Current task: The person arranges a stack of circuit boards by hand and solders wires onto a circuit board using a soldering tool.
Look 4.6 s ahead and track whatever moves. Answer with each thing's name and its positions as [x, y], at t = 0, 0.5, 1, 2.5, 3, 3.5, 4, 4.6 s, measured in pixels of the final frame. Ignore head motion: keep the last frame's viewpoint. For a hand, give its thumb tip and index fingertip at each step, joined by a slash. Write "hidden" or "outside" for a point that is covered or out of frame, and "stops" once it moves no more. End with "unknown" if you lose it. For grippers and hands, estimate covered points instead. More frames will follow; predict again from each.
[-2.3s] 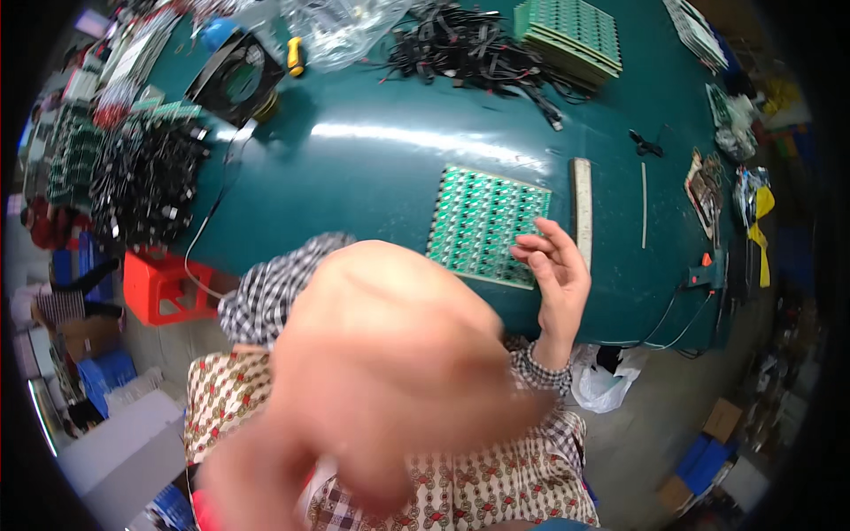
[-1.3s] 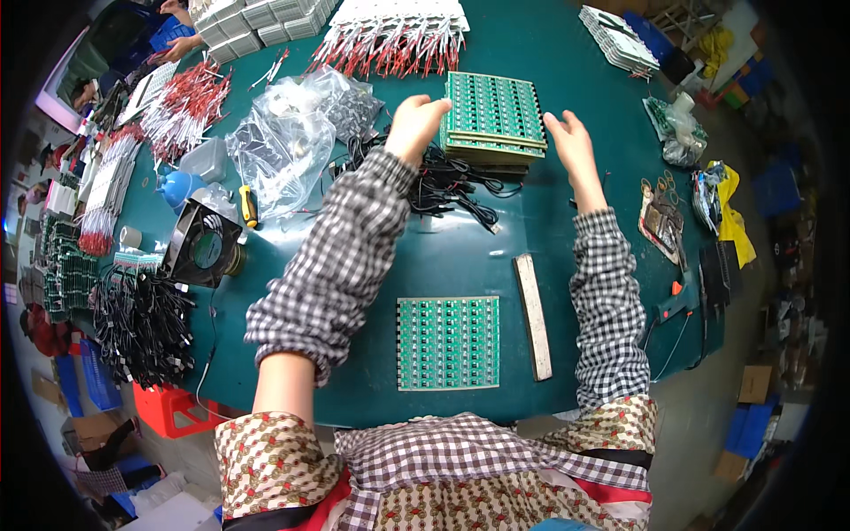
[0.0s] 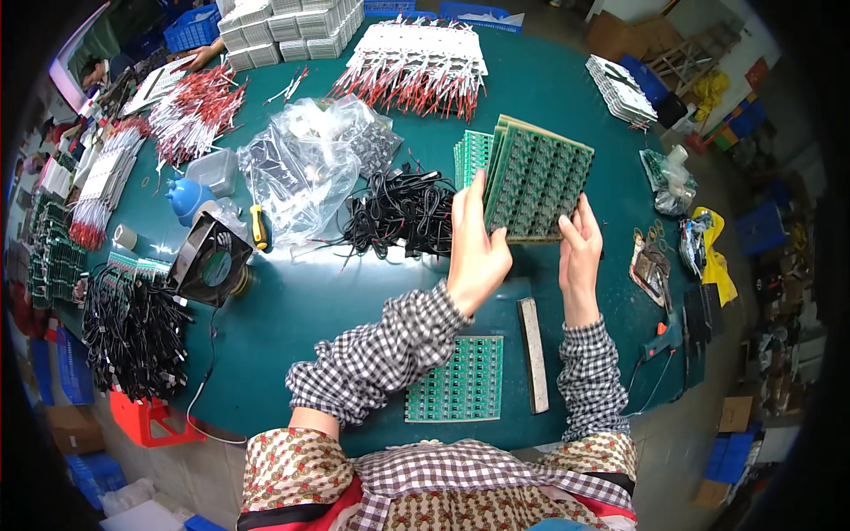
single green circuit board panel: [458, 381] [458, 381] [458, 381] [454, 380] [468, 399] [456, 341] [452, 343] [469, 371]
small batch of green circuit board panels: [537, 182] [454, 310] [410, 338] [416, 339] [425, 327] [445, 347] [449, 353] [454, 325]
left hand: [497, 232]/[477, 171] [419, 327]/[407, 278] [423, 332]/[393, 281] [421, 318]/[404, 292] [416, 317]/[402, 284] [430, 349]/[396, 289] [437, 350]/[401, 299] [380, 331]/[390, 282]
right hand: [562, 217]/[577, 193] [503, 311]/[511, 269] [467, 330]/[486, 272] [482, 383]/[496, 332] [504, 387]/[518, 376] [480, 340]/[532, 312] [484, 342]/[528, 327] [519, 368]/[534, 353]

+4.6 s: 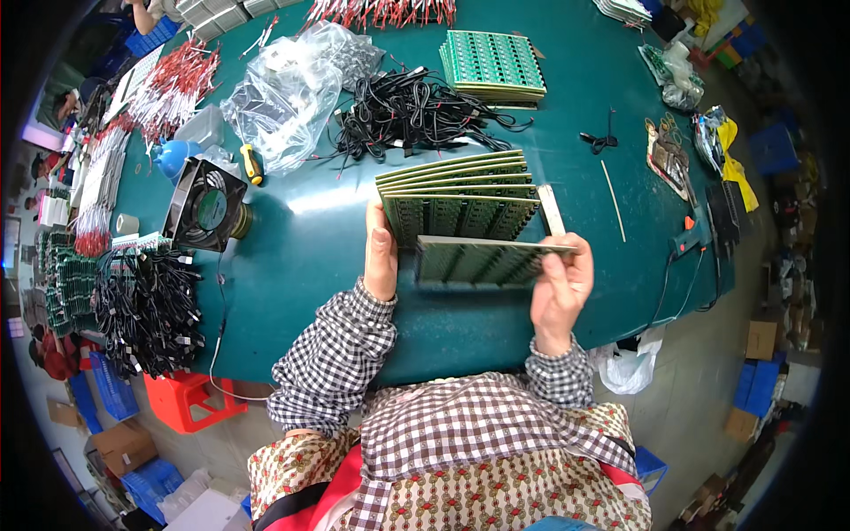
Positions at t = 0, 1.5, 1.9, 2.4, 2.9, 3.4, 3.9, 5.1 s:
single green circuit board panel: [489, 262] [495, 293] stops
small batch of green circuit board panels: [458, 196] [494, 53] [488, 57] [482, 54] [489, 53] [481, 40] [516, 55] [493, 64]
tall stack of green circuit board panels: [494, 66] [494, 66] [494, 66] [504, 65] [528, 86] [522, 74] [517, 63] [492, 72]
left hand: [385, 231]/[390, 183] [468, 38]/[447, 48] [475, 58]/[449, 65] [451, 40]/[446, 49] [464, 58]/[426, 73] [470, 111]/[445, 101] [503, 123]/[479, 117] [501, 114]/[498, 116]
right hand: [545, 257]/[559, 238] [510, 34]/[509, 44] [508, 39]/[524, 51] [526, 34]/[511, 39] [516, 39]/[519, 37] [516, 55]/[520, 66] [558, 72]/[551, 68] [471, 20]/[493, 37]

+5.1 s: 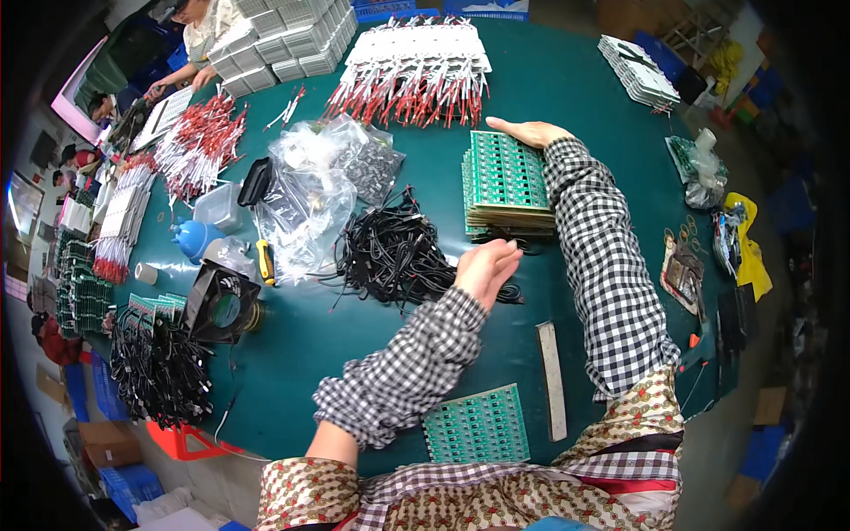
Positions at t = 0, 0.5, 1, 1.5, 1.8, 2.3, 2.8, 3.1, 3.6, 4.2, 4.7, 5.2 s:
small batch of green circuit board panels: [510, 171] [523, 175] [524, 175] [518, 177] [520, 181] [533, 182] [539, 182] [543, 187] [529, 191] [516, 186] [513, 184] [548, 188]
tall stack of green circuit board panels: [506, 192] [519, 193] [516, 191] [509, 195] [511, 197] [526, 196] [531, 202] [536, 202] [525, 203] [514, 201] [511, 199] [545, 202]
left hand: [511, 243]/[508, 240] [506, 263]/[500, 249] [527, 260]/[514, 257] [533, 219]/[506, 225] [531, 220]/[499, 216] [516, 198]/[496, 200] [500, 128]/[502, 148] [479, 162]/[471, 174] [479, 175]/[494, 177] [481, 146]/[453, 154] [477, 166]/[480, 170] [510, 172]/[490, 180]
right hand: [490, 123]/[513, 136] [496, 126]/[510, 140] [505, 127]/[528, 135] [499, 128]/[524, 133] [515, 130]/[539, 135] [545, 135]/[544, 147] [571, 171]/[553, 197] [604, 154]/[590, 181] [562, 149]/[561, 176] [573, 176]/[568, 171] [568, 155]/[562, 156] [600, 173]/[581, 179]

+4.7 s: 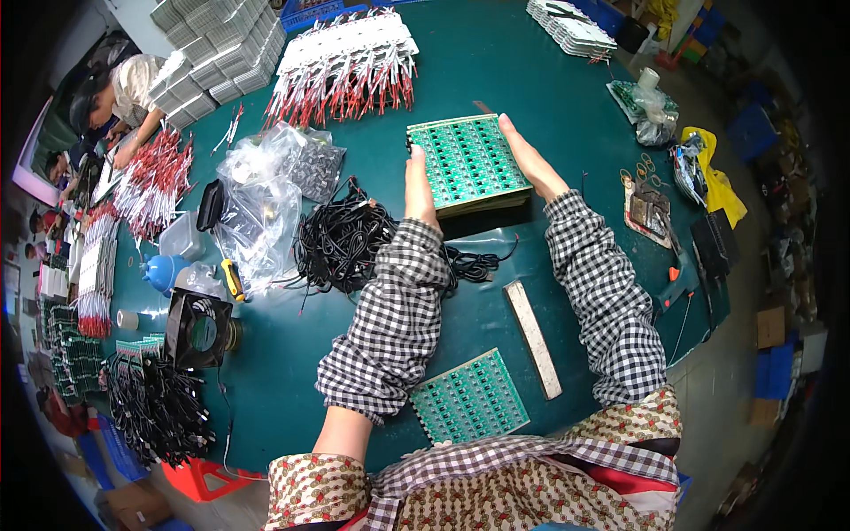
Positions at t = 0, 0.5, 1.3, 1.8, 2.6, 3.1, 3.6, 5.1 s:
single green circuit board panel: [469, 400] [469, 400] [469, 400] [469, 400] [469, 400] [480, 387] [490, 369] [498, 376]
small batch of green circuit board panels: [469, 161] [503, 158] [489, 158] [489, 158] [489, 158] [489, 158] [489, 158] [493, 150]
tall stack of green circuit board panels: [469, 175] [502, 173] [487, 180] stops
small black plastic tray: [210, 204] [210, 204] [210, 204] [232, 185] [247, 201] [257, 212] stops
left hand: [429, 148]/[435, 152] [461, 147]/[446, 160] [356, 284]/[351, 266] [244, 199]/[216, 197] [368, 290]/[353, 262] [465, 443]/[482, 394] [475, 427]/[501, 383] [489, 193]/[449, 157]
right hand: [517, 123]/[513, 126] [552, 134]/[536, 145] [542, 212]/[555, 185] [576, 252]/[581, 225] [559, 290]/[567, 258] unknown

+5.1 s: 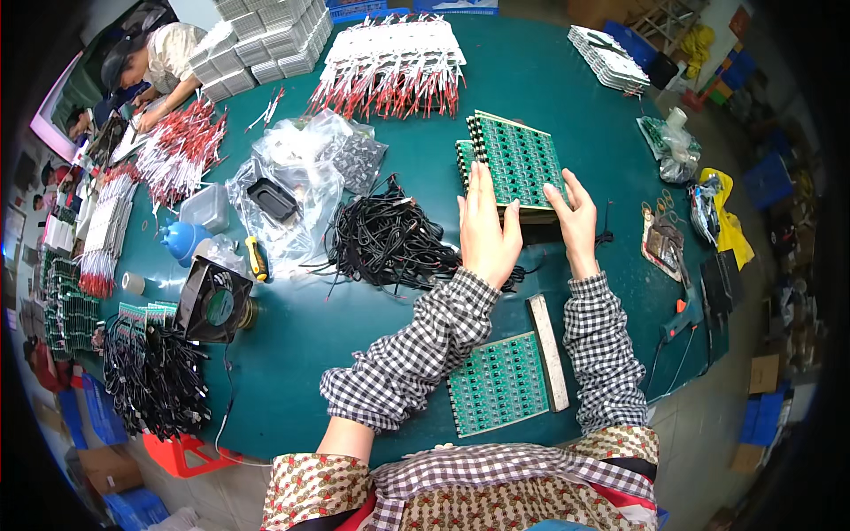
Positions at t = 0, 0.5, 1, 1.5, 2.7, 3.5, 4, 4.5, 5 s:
single green circuit board panel: [498, 384] [498, 384] [498, 384] [484, 401] [481, 410] hidden hidden hidden hidden
small batch of green circuit board panels: [518, 162] [545, 182] [422, 327] [353, 351] [487, 409] [460, 366] [478, 384] [491, 382] [495, 381]
left hand: [514, 205]/[479, 165] [515, 243]/[481, 184] [401, 357]/[386, 324] [337, 377]/[325, 358] [463, 439]/[428, 374] [416, 391]/[407, 363] [453, 389]/[429, 409] [453, 400]/[418, 415] [447, 413]/[431, 380]
right hand: [546, 188]/[565, 171] [566, 217]/[590, 188] [511, 363]/[516, 319] [476, 412]/[483, 374] [514, 440]/[553, 355] [500, 394]/[535, 361] [505, 376]/[546, 353] [555, 391]/[575, 371] [536, 423]/[560, 400]

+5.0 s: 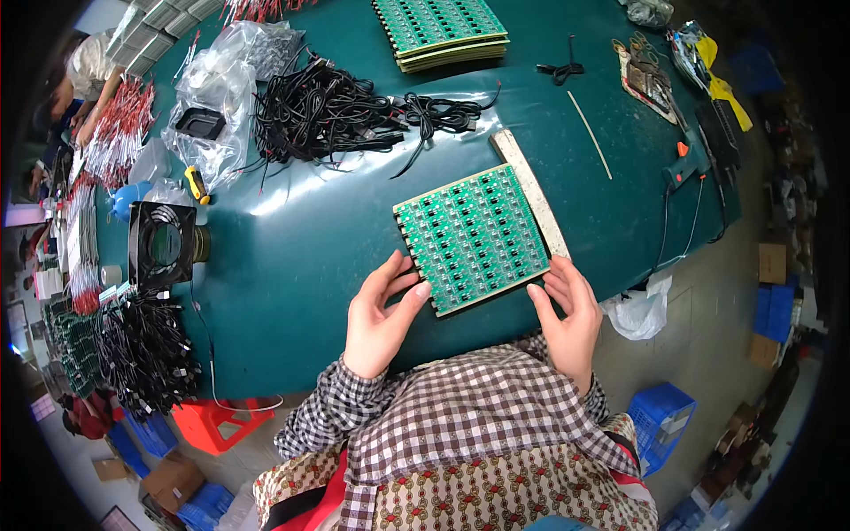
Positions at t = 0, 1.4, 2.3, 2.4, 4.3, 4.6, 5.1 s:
teal soldering gun with orange trigger: [687, 162] [687, 162] [687, 162] [687, 162] hidden [654, 293] [599, 286]
left hand: [421, 289]/[397, 253] [405, 247]/[398, 232] [382, 261]/[373, 247] [383, 261]/[373, 247] [393, 259]/[383, 241] [392, 261]/[380, 243] [441, 224]/[440, 204]

